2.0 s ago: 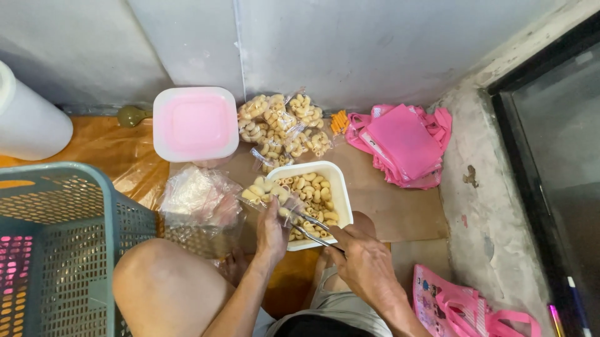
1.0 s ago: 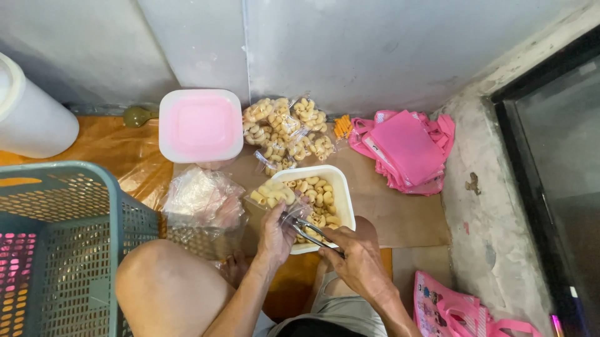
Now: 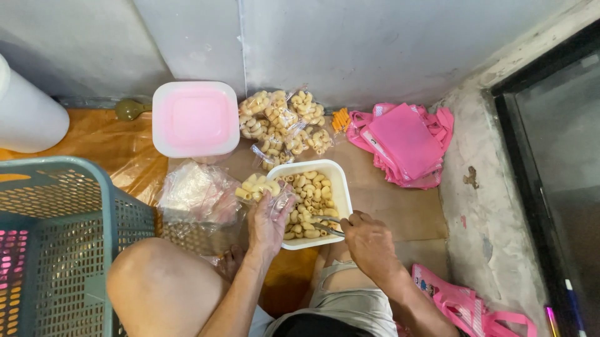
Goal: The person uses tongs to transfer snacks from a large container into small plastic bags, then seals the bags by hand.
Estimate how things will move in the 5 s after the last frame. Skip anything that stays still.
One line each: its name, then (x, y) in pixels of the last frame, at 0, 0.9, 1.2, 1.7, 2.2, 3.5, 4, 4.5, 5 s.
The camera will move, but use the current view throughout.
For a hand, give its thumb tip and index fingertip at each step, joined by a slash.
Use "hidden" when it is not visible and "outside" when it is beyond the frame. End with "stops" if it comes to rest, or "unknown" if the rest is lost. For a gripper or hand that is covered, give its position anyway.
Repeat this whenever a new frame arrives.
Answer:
metal tongs: (329, 225) (314, 223) (313, 221) (321, 197) (326, 197) (323, 222) (322, 186) (336, 204) (309, 220)
left hand: (268, 192)/(274, 188) (273, 193)/(275, 188) (272, 194)/(256, 203) (265, 191)/(268, 187) (263, 189)/(266, 187) (265, 193)/(264, 194) (266, 194)/(265, 188) (264, 193)/(268, 189) (274, 191)/(289, 185)
right hand: (350, 236)/(348, 230) (328, 244)/(327, 222) (324, 243)/(327, 220) (326, 214)/(336, 211) (333, 213)/(334, 213) (337, 243)/(338, 227) (340, 197)/(339, 191) (354, 225)/(357, 211) (327, 239)/(326, 214)

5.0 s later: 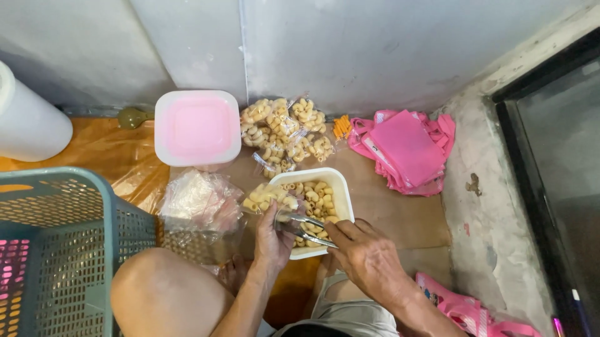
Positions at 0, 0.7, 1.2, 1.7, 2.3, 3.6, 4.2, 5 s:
metal tongs: (310, 230) (327, 222) (317, 214) (345, 223) stops
small clear plastic bag of snacks: (270, 200) (257, 200) (268, 202) (289, 211) (309, 216) (314, 219) (309, 215) (310, 215)
left hand: (275, 200)/(290, 194) (267, 202)/(264, 200) (280, 208)/(279, 201) (308, 219)/(311, 213) (331, 222)/(324, 209) (335, 224)/(319, 204) (327, 221)/(316, 207) (316, 225)/(314, 207)
right hand: (329, 249)/(327, 224) (347, 249)/(348, 221) (312, 236)/(326, 212) (317, 218)/(319, 214) (341, 221)/(343, 223) (347, 222)/(351, 221) (333, 224)/(340, 221) (327, 239)/(333, 235)

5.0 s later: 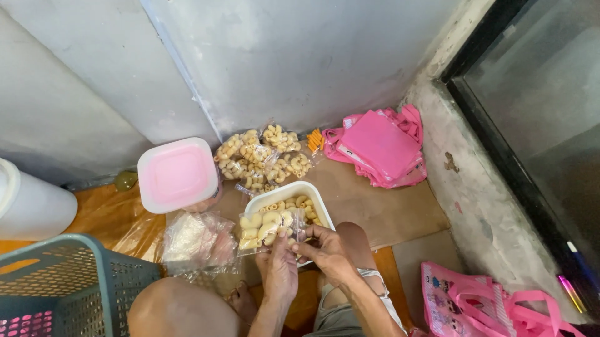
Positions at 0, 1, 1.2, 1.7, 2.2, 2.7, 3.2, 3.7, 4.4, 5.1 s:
small clear plastic bag of snacks: (270, 228) (268, 231) (284, 232) (302, 273) (307, 275) (306, 272) (307, 276) (307, 271) (311, 275) (308, 277)
left hand: (272, 235)/(272, 220) (253, 244)/(268, 221) (215, 260)/(259, 224) (297, 250)/(301, 246) (302, 251)/(304, 249) (303, 250)/(301, 238) (304, 250)/(296, 236) (303, 249)/(294, 233) (311, 254)/(290, 227) (292, 256)/(277, 233)
right hand: (292, 246)/(298, 242) (298, 234)/(298, 236) (318, 229)/(323, 224) (313, 248)/(320, 232) (321, 242)/(330, 235) (320, 245)/(331, 236) (311, 248)/(323, 238) (313, 246)/(325, 238) (321, 246)/(330, 244) (324, 247)/(336, 247)

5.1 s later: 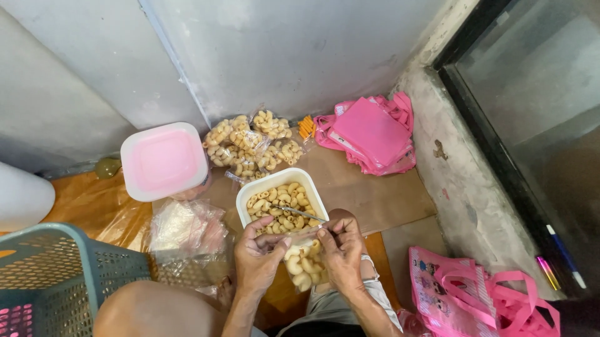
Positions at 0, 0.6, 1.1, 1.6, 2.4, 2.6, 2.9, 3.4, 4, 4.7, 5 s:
metal tongs: (301, 213) (301, 213) (301, 213) (301, 213) (301, 213) (301, 213) (301, 213) (288, 213) (278, 219) stops
small clear plastic bag of snacks: (305, 262) (302, 266) (295, 262) (295, 261) (287, 251) (282, 223) (246, 134) stops
left hand: (289, 241)/(274, 218) (293, 246)/(286, 233) (278, 242)/(276, 234) (269, 236)/(263, 231) (247, 228)/(245, 224) (231, 224)/(215, 214) (193, 229)/(187, 218) (109, 284)/(106, 272) (205, 311)/(196, 313) (199, 304)/(185, 299) (203, 297)/(177, 305)
right hand: (322, 232)/(333, 231) (305, 248)/(313, 234) (308, 241)/(315, 236) (306, 231)/(318, 225) (276, 257)/(279, 230) (275, 228)/(284, 208) (256, 178)/(276, 153) (303, 227)/(297, 206) (291, 243)/(294, 219) stops

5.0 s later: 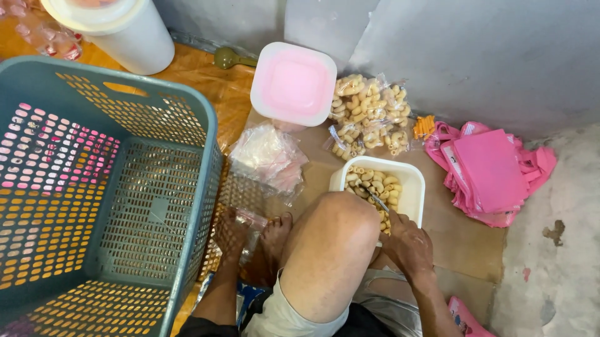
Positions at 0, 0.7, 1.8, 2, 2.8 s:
metal tongs: (379, 205) (379, 206) (390, 222) stops
left hand: (251, 220)/(225, 213) (238, 222)/(233, 218) (237, 220)/(236, 218) (240, 219)/(236, 207) (244, 213)/(243, 210)
right hand: (377, 233)/(390, 212) (377, 232)/(390, 210) (394, 253)/(398, 223) stops

